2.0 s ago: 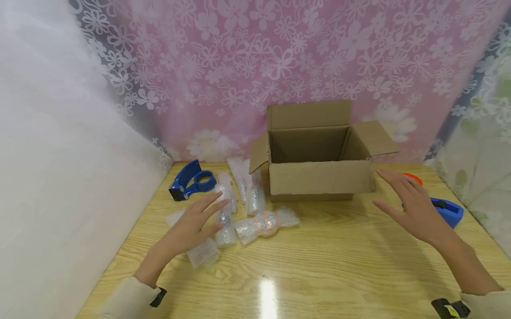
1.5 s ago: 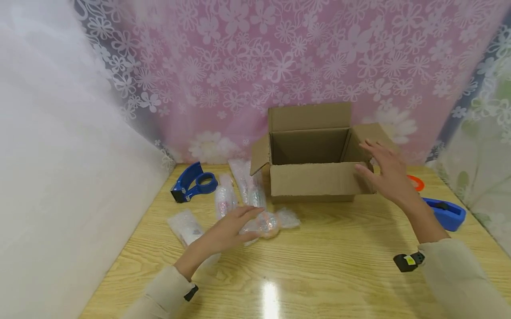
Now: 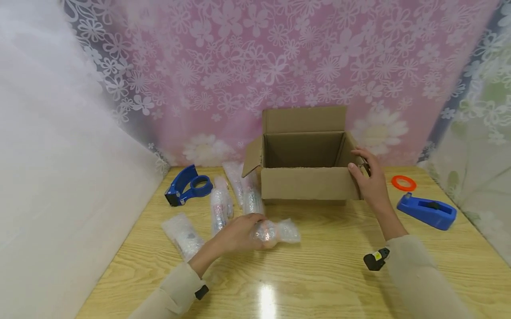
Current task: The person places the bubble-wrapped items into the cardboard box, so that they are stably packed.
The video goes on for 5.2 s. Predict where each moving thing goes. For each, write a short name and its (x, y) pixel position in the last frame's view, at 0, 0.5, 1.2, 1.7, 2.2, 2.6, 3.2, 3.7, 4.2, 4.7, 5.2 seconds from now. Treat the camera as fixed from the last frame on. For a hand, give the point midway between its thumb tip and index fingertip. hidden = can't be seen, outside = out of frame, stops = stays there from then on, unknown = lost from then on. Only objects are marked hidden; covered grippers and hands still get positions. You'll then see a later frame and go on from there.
bubble-wrapped round peach item: (267, 233) (271, 206) (291, 155) (308, 146) (309, 153) (309, 157) (309, 161) hidden hidden hidden hidden
left hand: (272, 230) (274, 207) (294, 156) (310, 146) (312, 154) (311, 157) (309, 160) (309, 159) (301, 144) (245, 166) (215, 188)

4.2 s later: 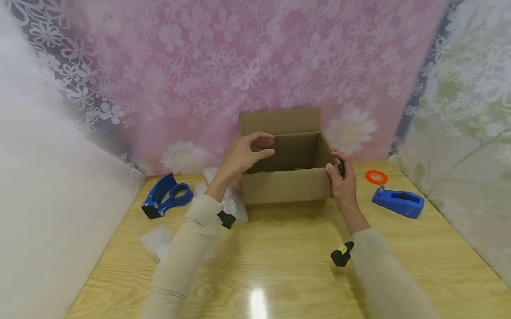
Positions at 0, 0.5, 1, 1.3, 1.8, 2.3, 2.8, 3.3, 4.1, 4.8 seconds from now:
bubble-wrapped wide white tube: (162, 247) (162, 247) (162, 247) (162, 247) (178, 249) (177, 250) (175, 247) (180, 213) (217, 174) (260, 150)
left hand: (279, 146) (224, 172) (194, 195) (186, 213) (177, 243) (174, 249) (169, 247) (171, 216) (206, 176) (253, 152)

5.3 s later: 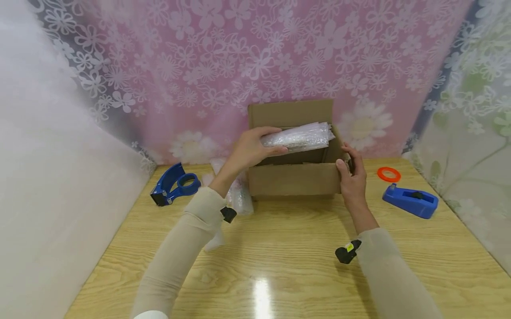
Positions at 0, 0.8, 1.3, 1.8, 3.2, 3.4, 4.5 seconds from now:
bubble-wrapped wide white tube: (296, 139) (301, 148) (302, 154) (303, 155) hidden hidden hidden
left hand: (290, 140) (297, 149) (297, 154) (297, 156) (284, 143) (269, 148) (219, 178)

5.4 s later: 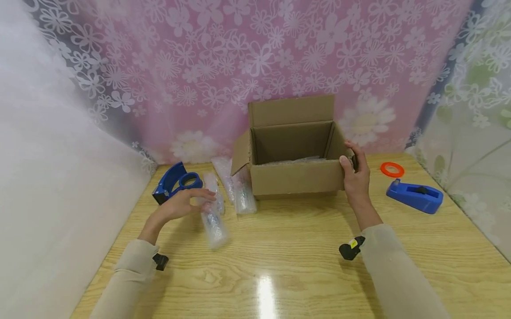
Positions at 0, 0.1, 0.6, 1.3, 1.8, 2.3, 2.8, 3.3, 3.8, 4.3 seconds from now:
bubble-wrapped cylindrical bottle: (212, 219) (213, 219) (218, 218) (221, 217) (224, 199) (223, 172) (232, 143) (262, 128) (292, 135) (305, 144)
left hand: (218, 203) (217, 205) (218, 210) (220, 210) (218, 194) (220, 167) (229, 142) (257, 128) (285, 134) (299, 142)

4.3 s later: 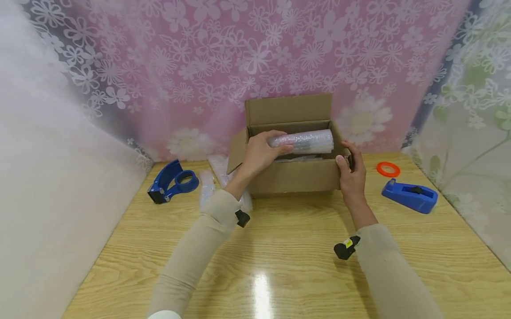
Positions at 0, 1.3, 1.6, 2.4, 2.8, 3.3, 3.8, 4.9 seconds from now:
left hand: (296, 141) (294, 152) (295, 151) (287, 141) (253, 145) (224, 157) (209, 171) (221, 188)

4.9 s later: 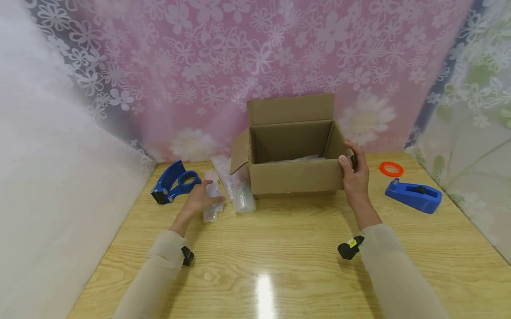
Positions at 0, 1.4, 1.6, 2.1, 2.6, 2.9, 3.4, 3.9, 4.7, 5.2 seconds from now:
bubble-wrapped blue and pink item: (212, 197) (203, 184) (200, 177) (210, 161) (242, 141) (267, 134) (296, 138) (304, 143) (303, 143) (300, 145)
left hand: (224, 188) (211, 180) (210, 174) (217, 160) (235, 147) (255, 143) (285, 145) (295, 150) stops

